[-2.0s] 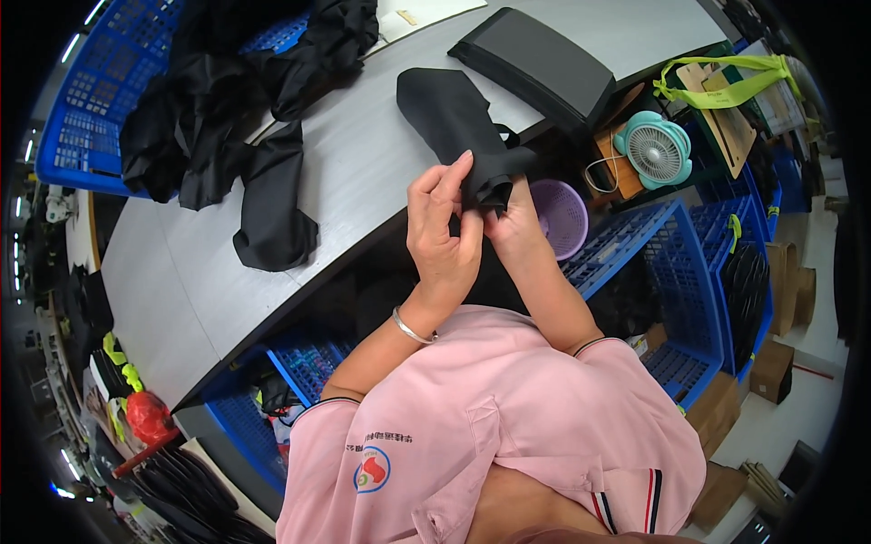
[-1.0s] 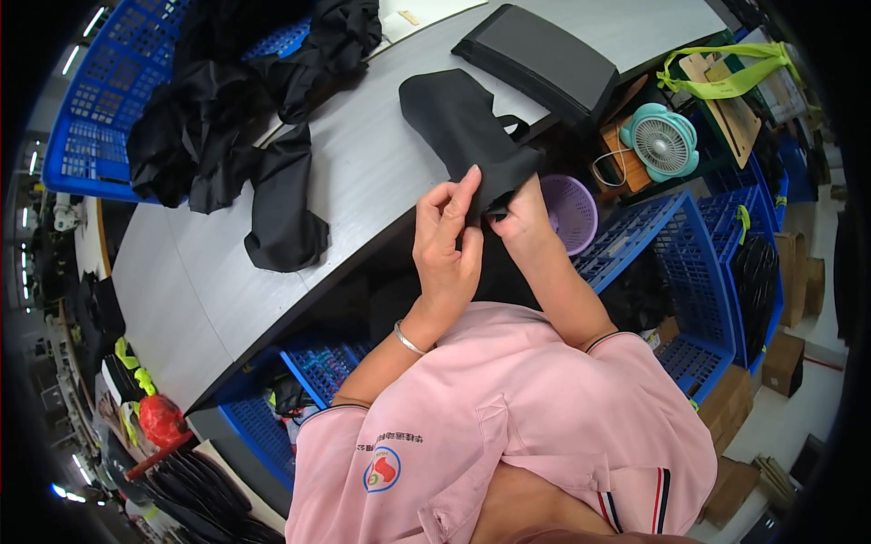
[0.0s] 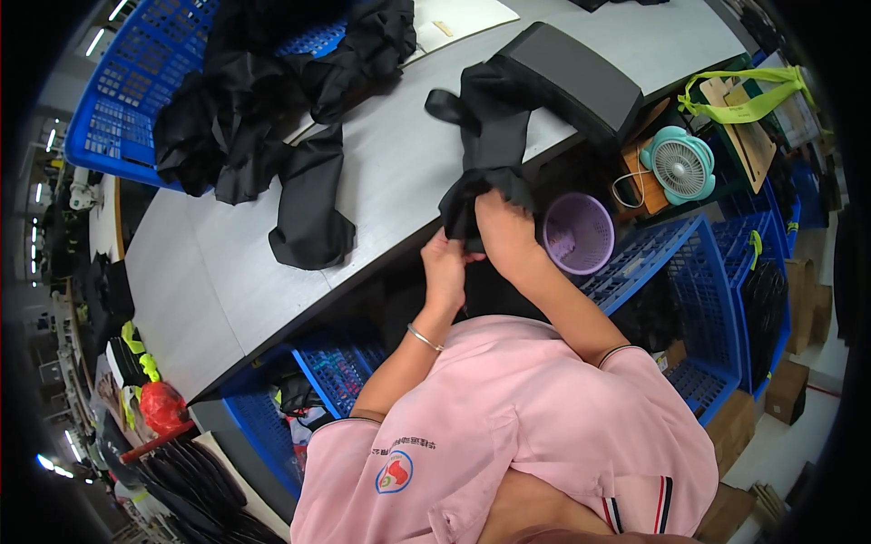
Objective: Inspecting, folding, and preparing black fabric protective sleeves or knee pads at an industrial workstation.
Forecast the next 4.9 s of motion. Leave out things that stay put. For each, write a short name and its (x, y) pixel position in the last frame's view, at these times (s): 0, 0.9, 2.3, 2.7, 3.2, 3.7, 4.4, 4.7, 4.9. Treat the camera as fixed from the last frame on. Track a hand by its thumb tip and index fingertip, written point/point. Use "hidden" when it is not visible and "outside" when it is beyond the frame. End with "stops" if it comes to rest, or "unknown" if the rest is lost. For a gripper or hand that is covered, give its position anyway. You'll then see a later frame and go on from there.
black fabric sleeve: (491, 147) (459, 121) (459, 197) (483, 227) (480, 241) (472, 240) (463, 198) (449, 193) (445, 194)
left hand: (459, 232)/(471, 218) (473, 223)/(486, 227) (438, 215)/(432, 199) (450, 239)/(447, 220) (442, 235)/(448, 222) (436, 230)/(441, 215) (455, 283)/(462, 271) (435, 269)/(444, 263) (432, 269)/(440, 270)
right hand: (487, 213)/(487, 210) (434, 198)/(437, 180) (463, 277)/(459, 263) (525, 203)/(520, 191) (514, 216)/(506, 198) (508, 218)/(496, 206) (505, 182)/(511, 163) (521, 182)/(524, 158) (515, 157)/(516, 145)

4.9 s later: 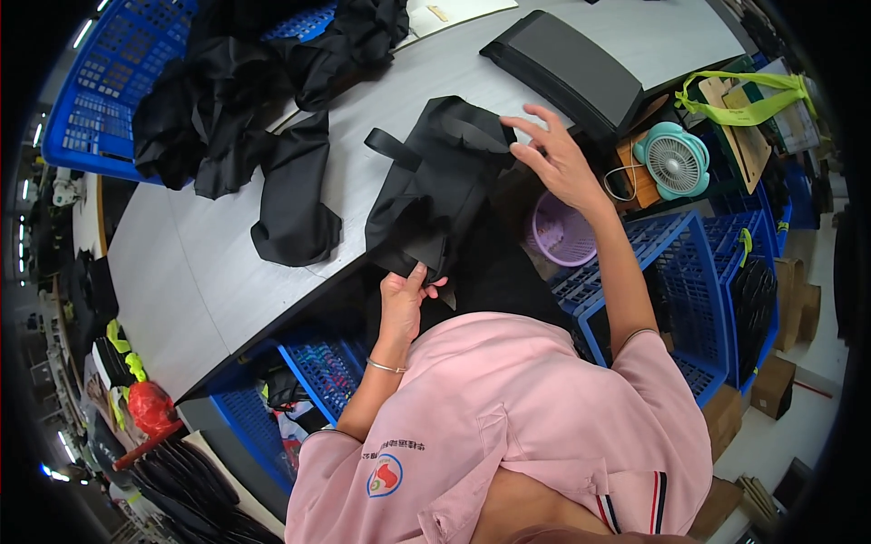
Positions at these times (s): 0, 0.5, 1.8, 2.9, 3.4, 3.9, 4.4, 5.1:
black fabric sleeve: (438, 185) (440, 183) (427, 184) (453, 177) (449, 180) (456, 180) (462, 205) (478, 230)
left hand: (424, 263)/(432, 263) (418, 263)/(416, 274) (429, 249)/(437, 244) (415, 248)/(433, 261) (433, 256)/(435, 261) (443, 277)/(440, 262) (420, 234)/(443, 231) (443, 259)/(449, 237)
right hand: (515, 150)/(515, 136) (508, 144)/(515, 134) (522, 141)/(519, 144) (483, 190)/(476, 198) (481, 187)/(478, 199) (489, 187)/(480, 189) (496, 209)/(485, 206) (507, 194)/(490, 186)

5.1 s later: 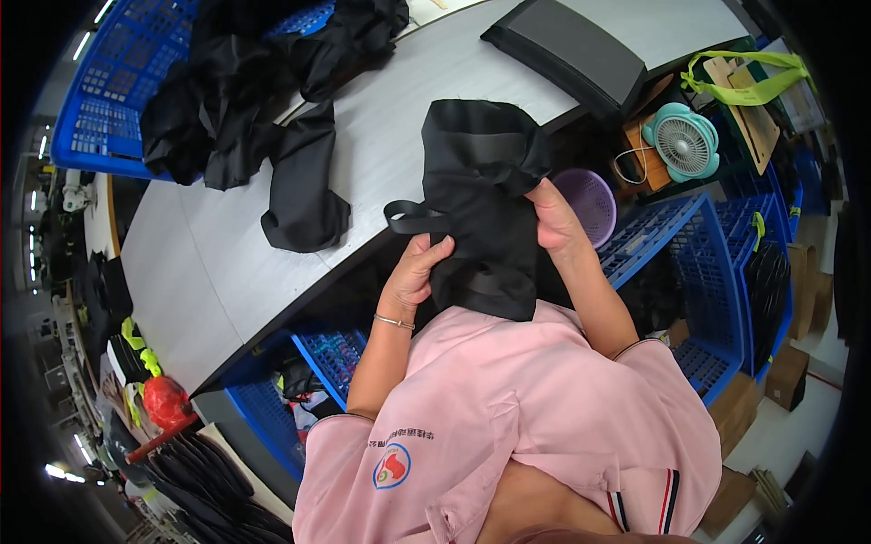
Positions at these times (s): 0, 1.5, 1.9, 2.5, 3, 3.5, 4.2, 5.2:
black fabric sleeve: (485, 211) (469, 221) (466, 213) (484, 197) (498, 208) (533, 181) (706, 343) hidden
black fabric sleeve: (303, 184) (303, 184) (303, 184) (303, 184) (303, 184) (303, 184) (303, 184) (385, 162)
left hand: (451, 242)/(456, 220) (433, 203)/(442, 202) (421, 190)/(428, 191) (446, 214)/(459, 201) (453, 234)/(460, 214) (486, 221)/(492, 204) (474, 230)/(475, 218) (432, 223)/(438, 194)
right hand: (511, 174)/(494, 167) (518, 157)/(516, 148) (549, 140)/(538, 122) (517, 150)/(510, 149) (527, 276)/(512, 253) (557, 247)/(572, 210) (693, 358)/(705, 371) (410, 204)/(402, 190)

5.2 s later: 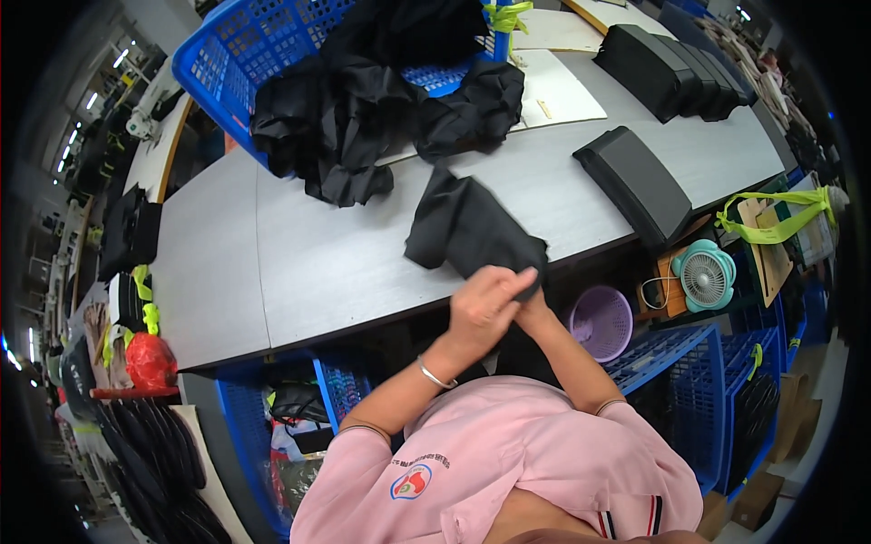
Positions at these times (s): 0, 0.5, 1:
black fabric sleeve: (476, 234) (551, 270) (508, 292)
left hand: (508, 297)/(527, 274) (574, 311)/(580, 308) (486, 187)/(490, 200)
right hand: (486, 277)/(484, 263) (549, 219)/(534, 206) (524, 357)/(510, 337)

